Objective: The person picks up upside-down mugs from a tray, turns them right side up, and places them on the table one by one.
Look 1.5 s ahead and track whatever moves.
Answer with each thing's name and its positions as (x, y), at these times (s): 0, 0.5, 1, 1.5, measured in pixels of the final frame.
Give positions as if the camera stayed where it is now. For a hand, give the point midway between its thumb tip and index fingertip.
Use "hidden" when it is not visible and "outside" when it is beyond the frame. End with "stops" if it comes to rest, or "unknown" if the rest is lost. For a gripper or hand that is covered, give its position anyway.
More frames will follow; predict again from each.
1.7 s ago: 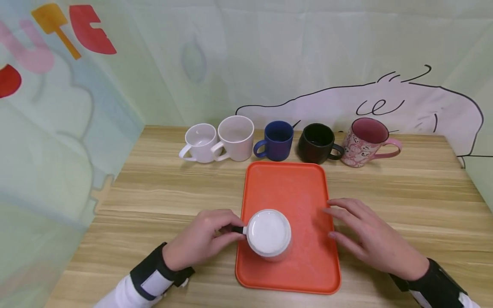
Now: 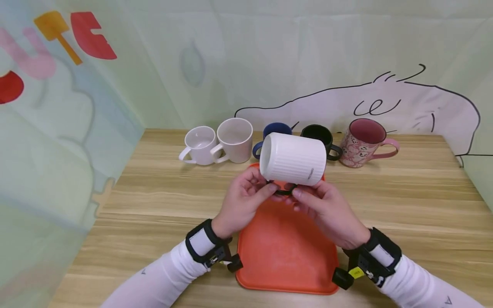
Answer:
white ribbed mug with black handle: (293, 160) (297, 162) (305, 159) (336, 148)
left hand: (264, 186) (269, 188) (271, 186) (253, 178)
right hand: (283, 187) (285, 189) (294, 188) (323, 179)

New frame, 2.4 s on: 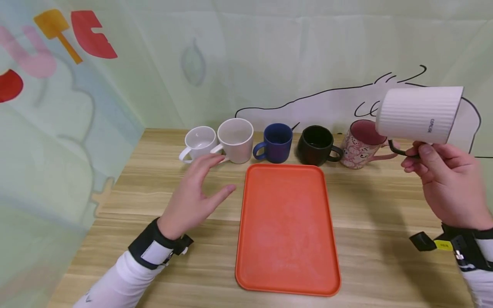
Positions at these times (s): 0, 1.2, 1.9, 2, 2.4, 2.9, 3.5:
white ribbed mug with black handle: (419, 115) (431, 125) (412, 144) (410, 145) (406, 150) stops
left hand: (221, 172) (204, 187) (203, 191) (203, 191) (203, 192) (204, 195) (205, 197)
right hand: (404, 147) (428, 146) (416, 157) (416, 158) (413, 162) stops

